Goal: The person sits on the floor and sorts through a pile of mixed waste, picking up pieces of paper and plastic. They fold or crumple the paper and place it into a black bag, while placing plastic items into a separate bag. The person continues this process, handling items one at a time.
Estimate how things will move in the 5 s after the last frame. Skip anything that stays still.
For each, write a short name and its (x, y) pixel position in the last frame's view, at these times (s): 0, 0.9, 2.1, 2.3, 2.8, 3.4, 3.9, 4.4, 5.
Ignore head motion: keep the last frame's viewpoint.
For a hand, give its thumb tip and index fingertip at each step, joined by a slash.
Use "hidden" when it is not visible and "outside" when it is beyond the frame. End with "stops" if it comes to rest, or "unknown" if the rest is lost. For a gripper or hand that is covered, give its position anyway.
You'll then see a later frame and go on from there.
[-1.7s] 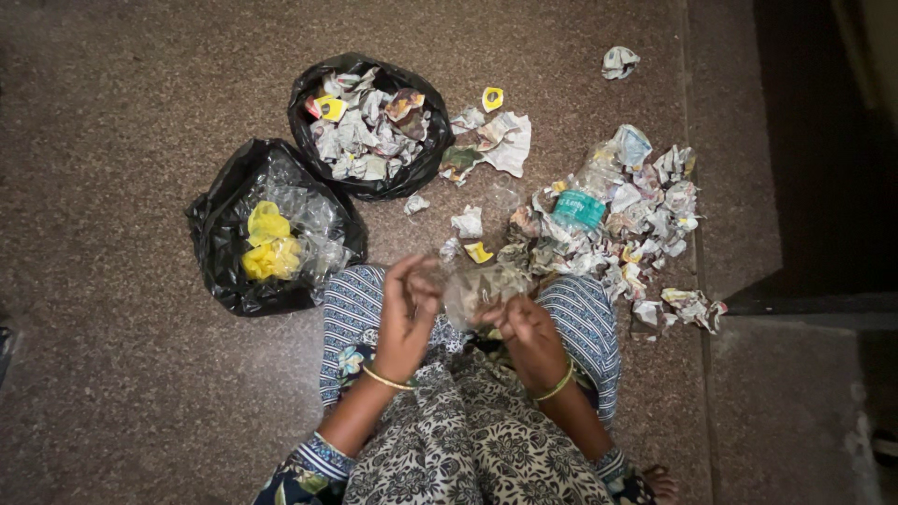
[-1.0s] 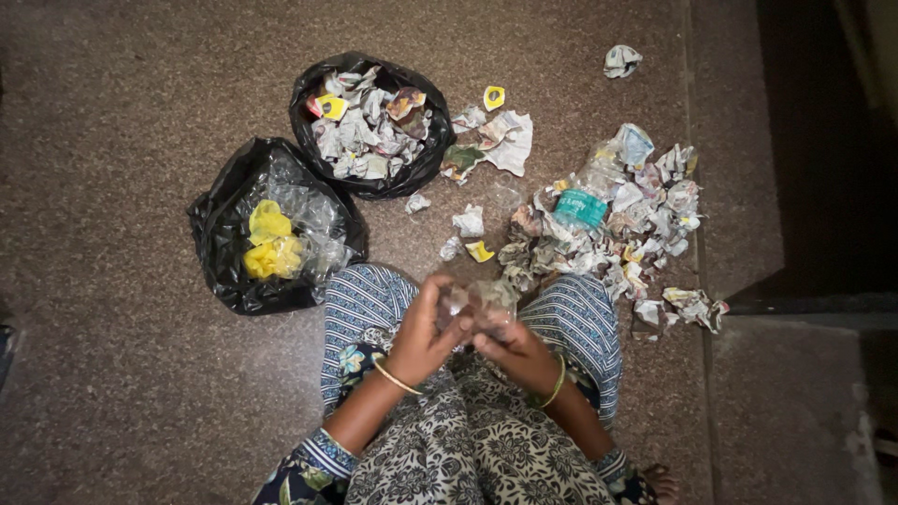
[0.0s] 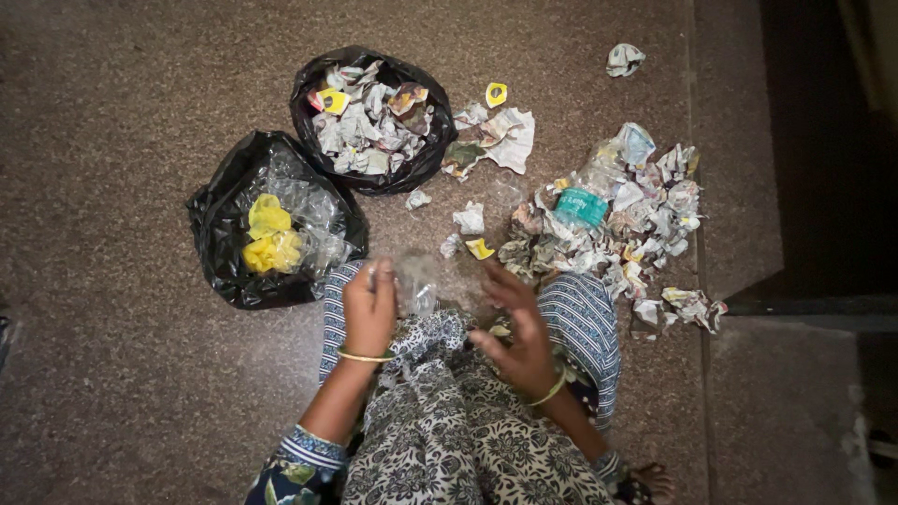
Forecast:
small clear plastic wrapper: (415, 282) (471, 315) (481, 323) (481, 326) (485, 322) (485, 322) (469, 311) (463, 310) (471, 310)
left hand: (387, 263)/(394, 287) (463, 302)/(459, 284) (466, 339)/(483, 308) (468, 346)/(486, 301) (480, 345)/(472, 329) (483, 340)/(490, 313) (470, 321)/(466, 308) (461, 319)/(457, 303) (469, 313)/(468, 302)
right hand: (467, 331)/(480, 282) (478, 320)/(476, 308) (498, 326)/(511, 328) (492, 321)/(507, 328) (489, 318)/(508, 315) (488, 328)/(500, 317) (478, 328)/(481, 294) (467, 333)/(477, 294) (487, 321)/(489, 310)

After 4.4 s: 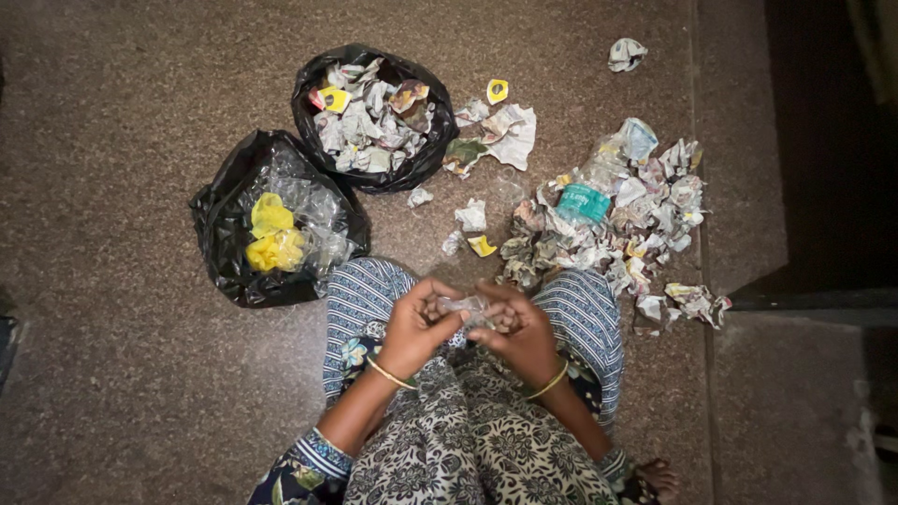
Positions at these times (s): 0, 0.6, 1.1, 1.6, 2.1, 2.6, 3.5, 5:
small clear plastic wrapper: (464, 309) (472, 308) (472, 305) (464, 319) (412, 288) (332, 266) (261, 243) hidden
left hand: (463, 317)/(458, 302) (470, 311)/(469, 300) (476, 320)/(469, 286) (468, 329)/(469, 309) (401, 293)/(398, 280) (326, 267)/(317, 260) (269, 251)/(243, 242) (242, 250)/(206, 230)
right hand: (469, 332)/(479, 292) (488, 319)/(490, 308) (495, 311)/(493, 312) (483, 324)/(485, 315) (476, 321)/(478, 285) (482, 321)/(482, 289) stops

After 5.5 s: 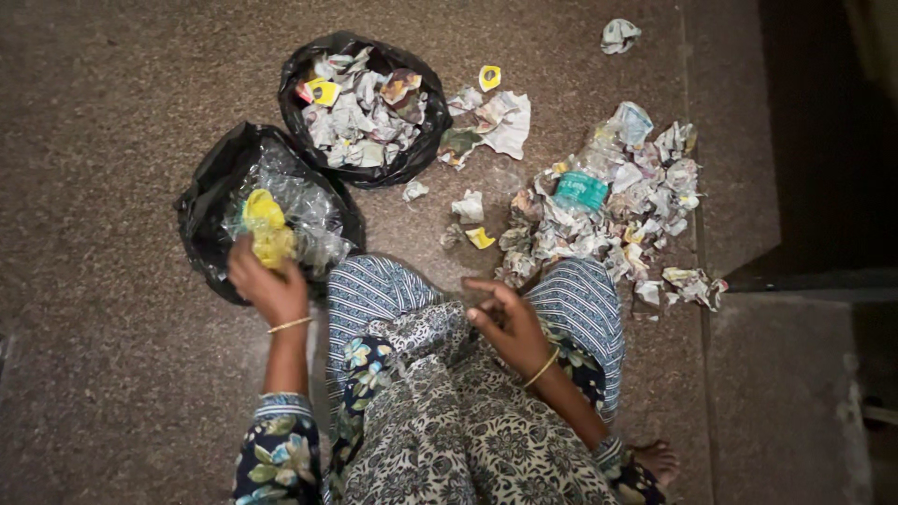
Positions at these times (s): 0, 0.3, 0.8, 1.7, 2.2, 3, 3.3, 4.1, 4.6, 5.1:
newspaper piece with orange picture: (532, 213) (532, 213) (532, 213) (537, 200) (490, 236) (462, 295) (456, 287) (476, 284) (471, 274) (478, 275)
left hand: (282, 257)/(246, 233) (360, 269)/(339, 243) (406, 287)/(395, 261) (432, 295)/(429, 271) (439, 295)/(423, 266) (443, 301)/(436, 278) (431, 292)/(430, 281) (418, 282)/(422, 278) (404, 279)/(406, 276) (401, 274)/(401, 270)
right hand: (468, 315)/(467, 285) (473, 309)/(471, 282) (524, 254)/(537, 230) (539, 224)/(549, 206) (525, 275)/(526, 260) (497, 304)/(516, 257) (491, 307)/(513, 249) (494, 299)/(486, 276) (518, 278)/(517, 270) (539, 271)/(534, 255)

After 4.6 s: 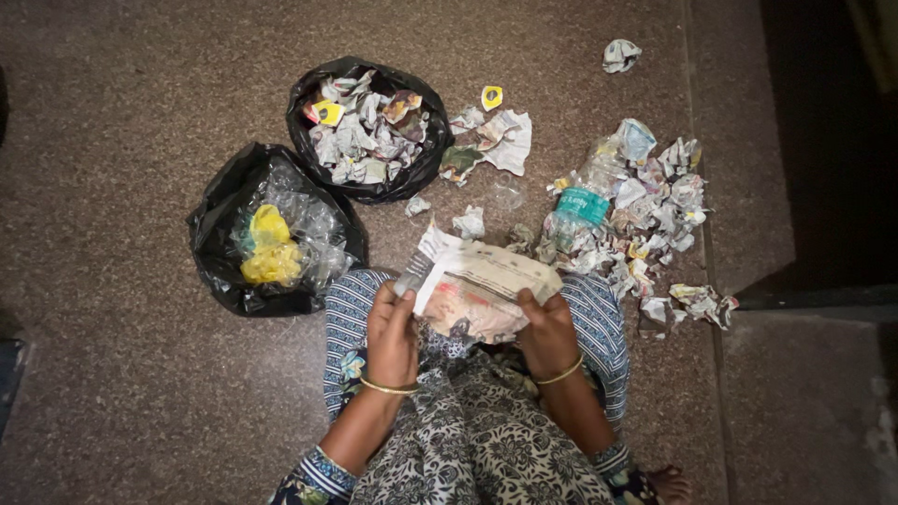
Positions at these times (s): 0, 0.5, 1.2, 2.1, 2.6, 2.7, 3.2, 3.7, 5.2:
newspaper piece with orange picture: (476, 288) (482, 289) (492, 292) (484, 294) (482, 305) (492, 303) (497, 301) (473, 308) (484, 327)
left hand: (411, 292)/(413, 290) (408, 287)/(408, 284) (389, 283)/(387, 281) (470, 324)/(466, 297) (443, 305)/(452, 297) (439, 304)/(452, 298) (447, 314)/(455, 303) (434, 305)/(441, 302) (449, 320)/(444, 300)
right hand: (523, 293)/(522, 285) (544, 286)/(538, 270) (565, 275)/(552, 275) (538, 289)/(511, 288) (546, 282)/(519, 278) (557, 279)/(532, 272) (581, 271)/(559, 257) (620, 268)/(602, 265) (510, 325)/(500, 309)

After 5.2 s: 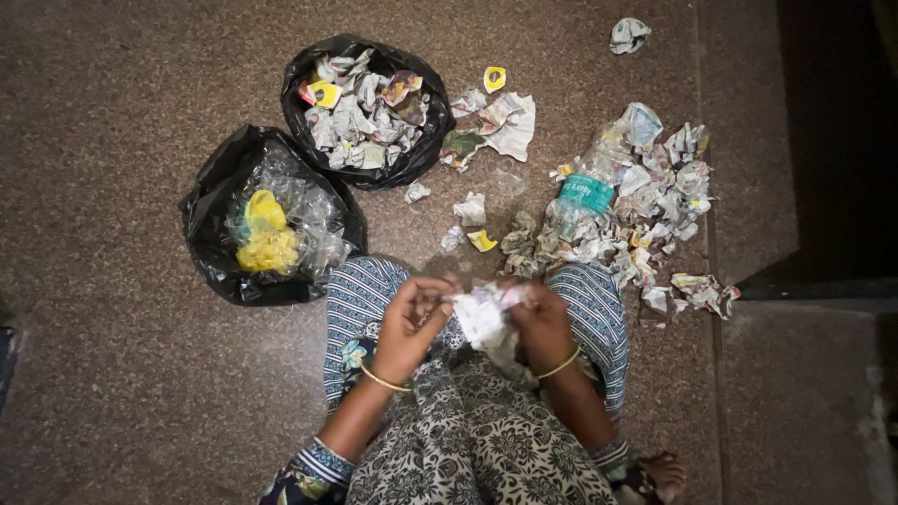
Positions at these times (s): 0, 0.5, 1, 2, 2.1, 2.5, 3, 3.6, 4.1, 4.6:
newspaper piece with orange picture: (487, 317) (505, 321) (469, 317) (451, 304) (451, 311) (446, 317) (471, 304) (477, 321) (480, 316) (464, 306)
left hand: (451, 309)/(447, 289) (496, 376)/(488, 291) (481, 323)/(468, 287) (450, 299)/(437, 298) (452, 304)/(442, 298) (459, 316)/(454, 305) (437, 288)/(444, 269) (474, 326)/(471, 289) (475, 325)/(475, 288) (459, 307)/(459, 293)
right hand: (512, 315)/(503, 299) (517, 287)/(524, 265) (487, 317)/(474, 303) (464, 339)/(477, 271) (445, 349)/(451, 291) (465, 330)/(457, 310) (494, 308)/(490, 305) (485, 323)/(482, 312) (480, 322)/(482, 304) (471, 323)/(476, 290)

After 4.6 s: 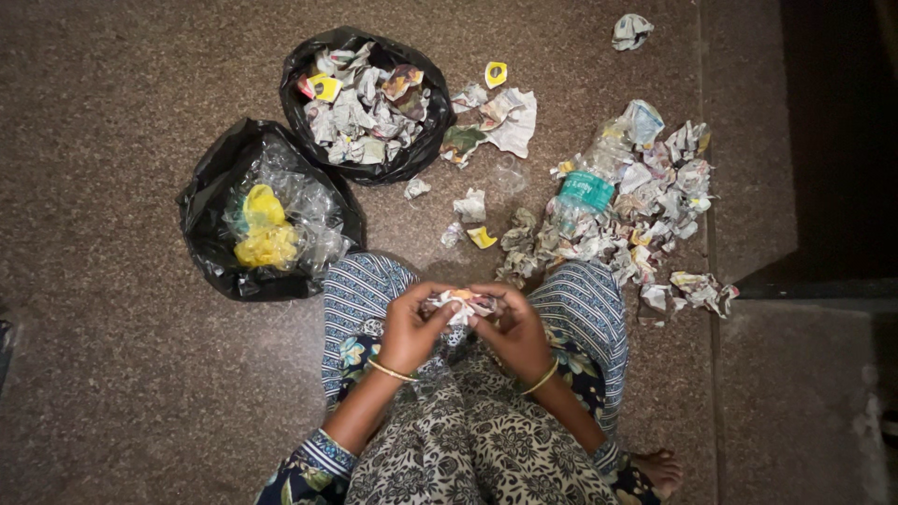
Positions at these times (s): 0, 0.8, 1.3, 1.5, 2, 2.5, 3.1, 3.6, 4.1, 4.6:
left hand: (456, 306)/(456, 292) (445, 302)/(435, 293) (453, 316)/(456, 308) (457, 324)/(467, 304) (467, 316)/(463, 314) (467, 319)/(461, 299) (470, 322)/(469, 305) (456, 313)/(455, 306) (458, 316)/(459, 318) (463, 317)/(457, 315)
right hand: (469, 323)/(474, 290) (469, 323)/(468, 306) (466, 328)/(466, 297) (476, 318)/(474, 293) (474, 320)/(476, 310) (478, 322)/(483, 317) (471, 312)/(483, 311) (459, 328)/(462, 307) (452, 339)/(455, 303) (461, 337)/(461, 308)

